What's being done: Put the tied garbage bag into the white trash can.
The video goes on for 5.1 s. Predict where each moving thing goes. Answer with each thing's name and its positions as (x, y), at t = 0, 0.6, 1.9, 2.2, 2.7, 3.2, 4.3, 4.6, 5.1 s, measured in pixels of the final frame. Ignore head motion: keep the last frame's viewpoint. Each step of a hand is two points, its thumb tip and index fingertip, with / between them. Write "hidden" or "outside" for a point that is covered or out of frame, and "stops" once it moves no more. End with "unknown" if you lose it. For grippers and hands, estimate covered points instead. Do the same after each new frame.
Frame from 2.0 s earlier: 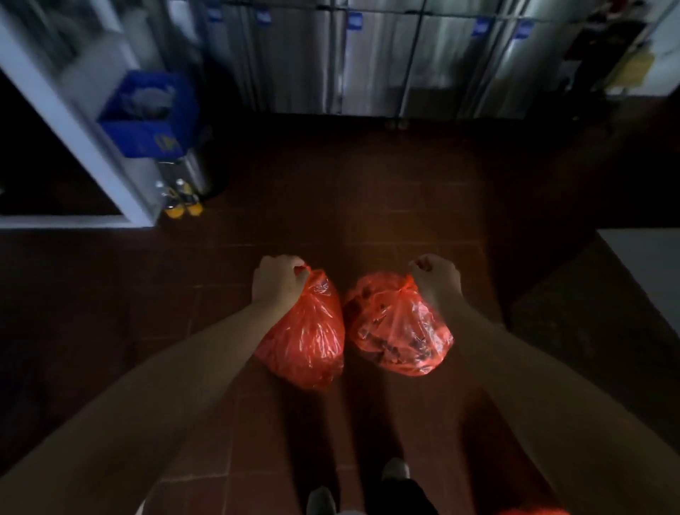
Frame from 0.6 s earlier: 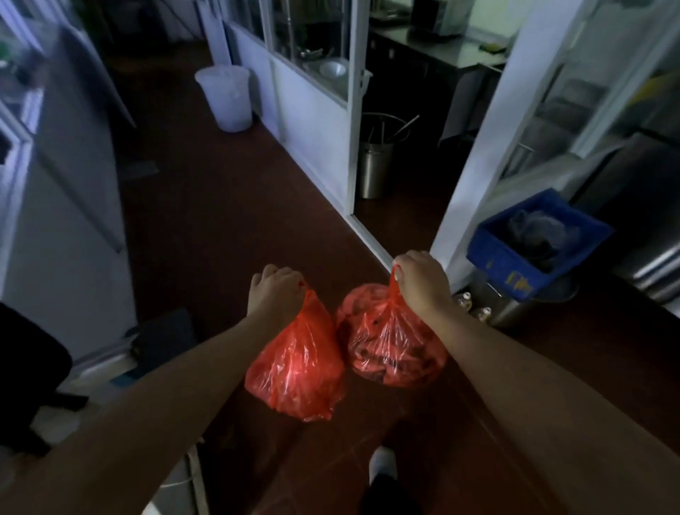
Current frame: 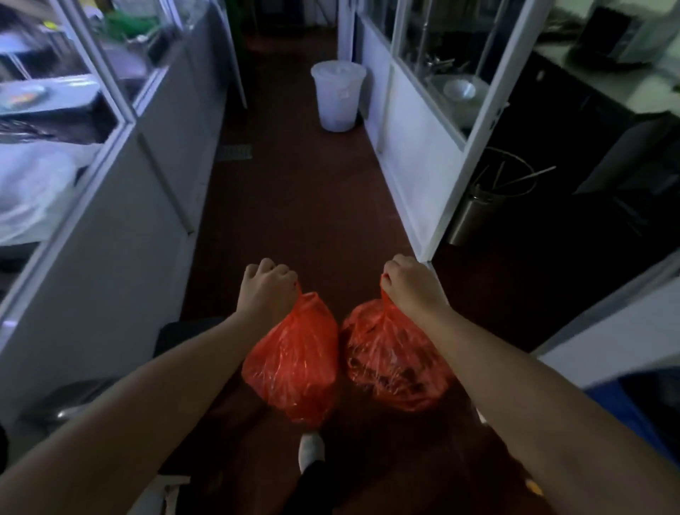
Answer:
smooth red garbage bag: (295, 361) (290, 238) (275, 108) (274, 89) (276, 72) (292, 71) (314, 82) (309, 81) (312, 102)
red garbage bag with dark scraps: (396, 356) (353, 214) (313, 92) (311, 78) (307, 62) (317, 63) (331, 73) (322, 75) (315, 102)
left hand: (296, 287)/(290, 288) (287, 170)/(284, 174) (273, 58)/(271, 61) (272, 43)/(270, 46) (275, 32)/(274, 36) (295, 37)/(294, 40) (316, 60)/(318, 63) (315, 58)/(315, 61) (316, 84)/(318, 86)
right hand: (387, 275)/(392, 276) (356, 165)/(359, 166) (317, 59)/(317, 59) (310, 47)/(312, 48) (311, 39)/(312, 39) (323, 42)/(324, 45) (333, 60)/(335, 65) (324, 64)/(325, 68) (314, 93)/(315, 96)

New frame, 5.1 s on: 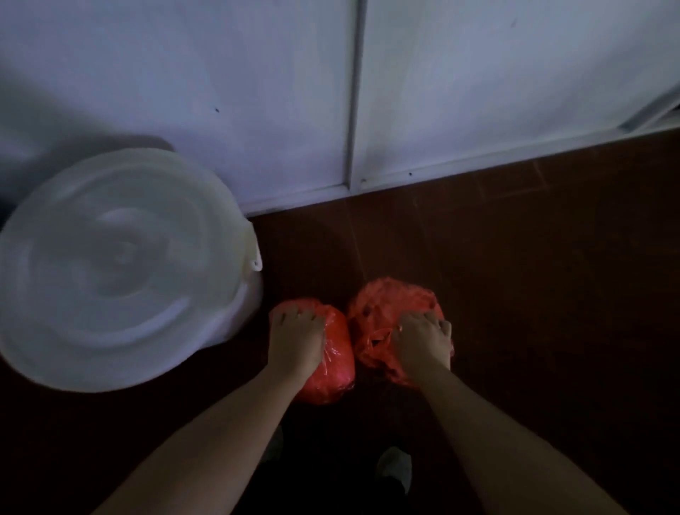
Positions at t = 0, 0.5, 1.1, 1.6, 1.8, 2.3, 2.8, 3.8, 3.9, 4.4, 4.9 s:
smooth red garbage bag: (322, 353) (323, 323) stops
red garbage bag with dark scraps: (393, 327) (398, 349) (391, 337) stops
white trash can lid: (122, 265) (122, 265) (122, 265) (122, 265) (122, 265) (124, 269) (130, 271) outside outside outside (164, 437)
left hand: (320, 333)/(320, 325) (328, 325)/(331, 320) (208, 294)/(213, 275) (6, 269)/(9, 243) (44, 266)/(40, 243) (138, 255)/(128, 239) (127, 254)/(119, 240) outside outside outside (136, 440)/(129, 436)
right hand: (399, 329)/(400, 328) (393, 350)/(397, 345) (279, 300)/(285, 276) (86, 261)/(95, 231) (108, 265)/(117, 241) (163, 276)/(172, 258) (168, 278)/(182, 265) outside outside (48, 496)/(59, 476) (166, 420)/(170, 410)

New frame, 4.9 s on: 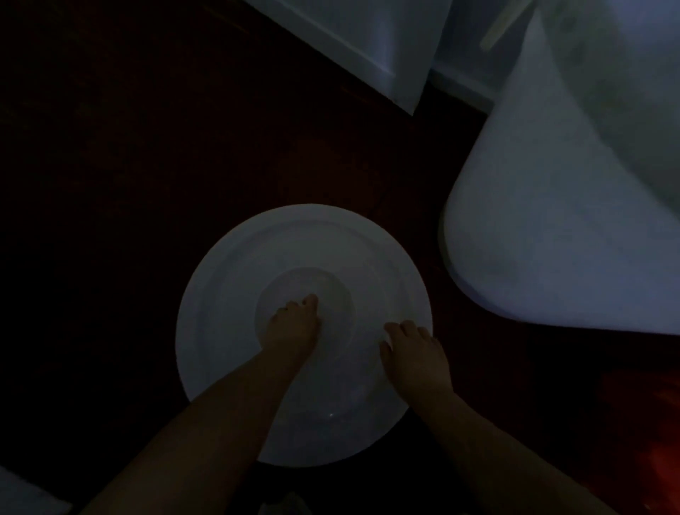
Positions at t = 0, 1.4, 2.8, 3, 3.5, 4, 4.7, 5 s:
smooth red garbage bag: (643, 441) (643, 441) (665, 440) (659, 438) outside hidden hidden outside

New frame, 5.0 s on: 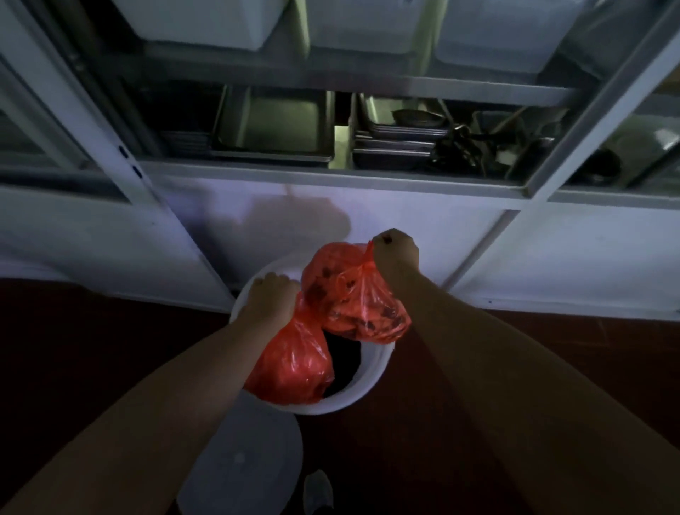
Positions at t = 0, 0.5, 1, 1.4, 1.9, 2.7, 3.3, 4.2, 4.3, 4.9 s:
red garbage bag with dark scraps: (354, 294) (304, 349) (304, 349) (304, 349) (304, 349) (304, 349) (304, 349) hidden hidden hidden
white trash can lid: (240, 458) (240, 458) (240, 458) (240, 458) (240, 458) (250, 457) (223, 468) (260, 356) (283, 346) (315, 330)
left hand: (289, 295)/(293, 291) (256, 330)/(254, 316) (213, 384)/(210, 370) (159, 468)/(155, 448) (162, 489)/(158, 471) (213, 476)/(211, 462) (175, 492)/(171, 476) (194, 362)/(190, 344) (228, 352)/(224, 337) (289, 336)/(286, 322)
right hand: (381, 240)/(374, 246) (320, 290)/(317, 287) (267, 344)/(265, 345) (206, 418)/(207, 413) (200, 466)/(204, 457) (237, 461)/(237, 453) (206, 465)/(209, 454) (249, 343)/(255, 333) (274, 335)/(280, 325) (313, 323)/(320, 317)

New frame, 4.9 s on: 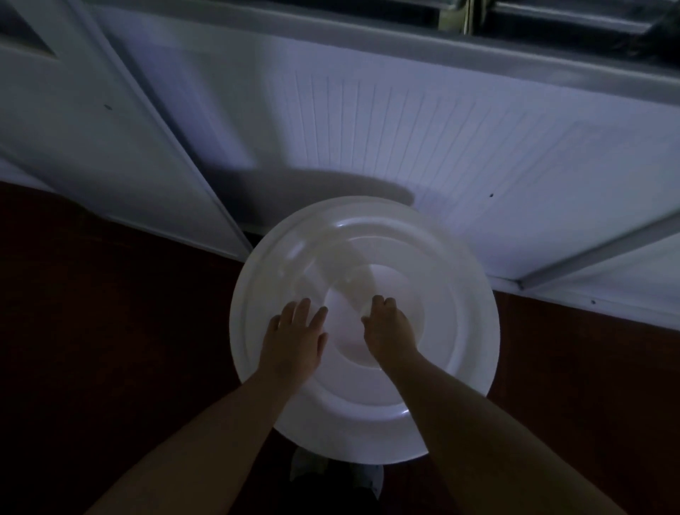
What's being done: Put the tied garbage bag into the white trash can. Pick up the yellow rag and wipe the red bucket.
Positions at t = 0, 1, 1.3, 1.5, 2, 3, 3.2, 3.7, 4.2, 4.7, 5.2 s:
left hand: (323, 334)/(321, 308) outside/(649, 235) outside unknown
right hand: (364, 317)/(375, 307) outside unknown

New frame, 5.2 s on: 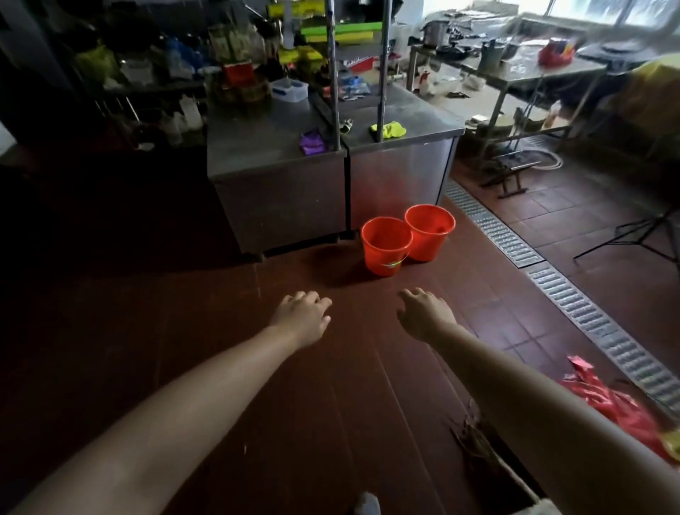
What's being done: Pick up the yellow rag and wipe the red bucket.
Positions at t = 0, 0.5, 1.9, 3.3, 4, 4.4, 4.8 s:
red plastic bucket: (428, 231) (428, 231) (428, 231) (428, 225) (456, 149) (456, 110) (447, 99)
left hand: (329, 315)/(327, 301) (367, 211)/(366, 204) (444, 171)/(441, 170) (433, 223)/(434, 225) (463, 139)/(464, 143) (469, 100)/(467, 106) (454, 94)/(454, 93)
right hand: (399, 309)/(399, 292) (423, 214)/(425, 206) (472, 174)/(466, 170) (449, 220)/(449, 223) (485, 139)/(484, 141) (489, 95)/(490, 100) (479, 86)/(477, 90)

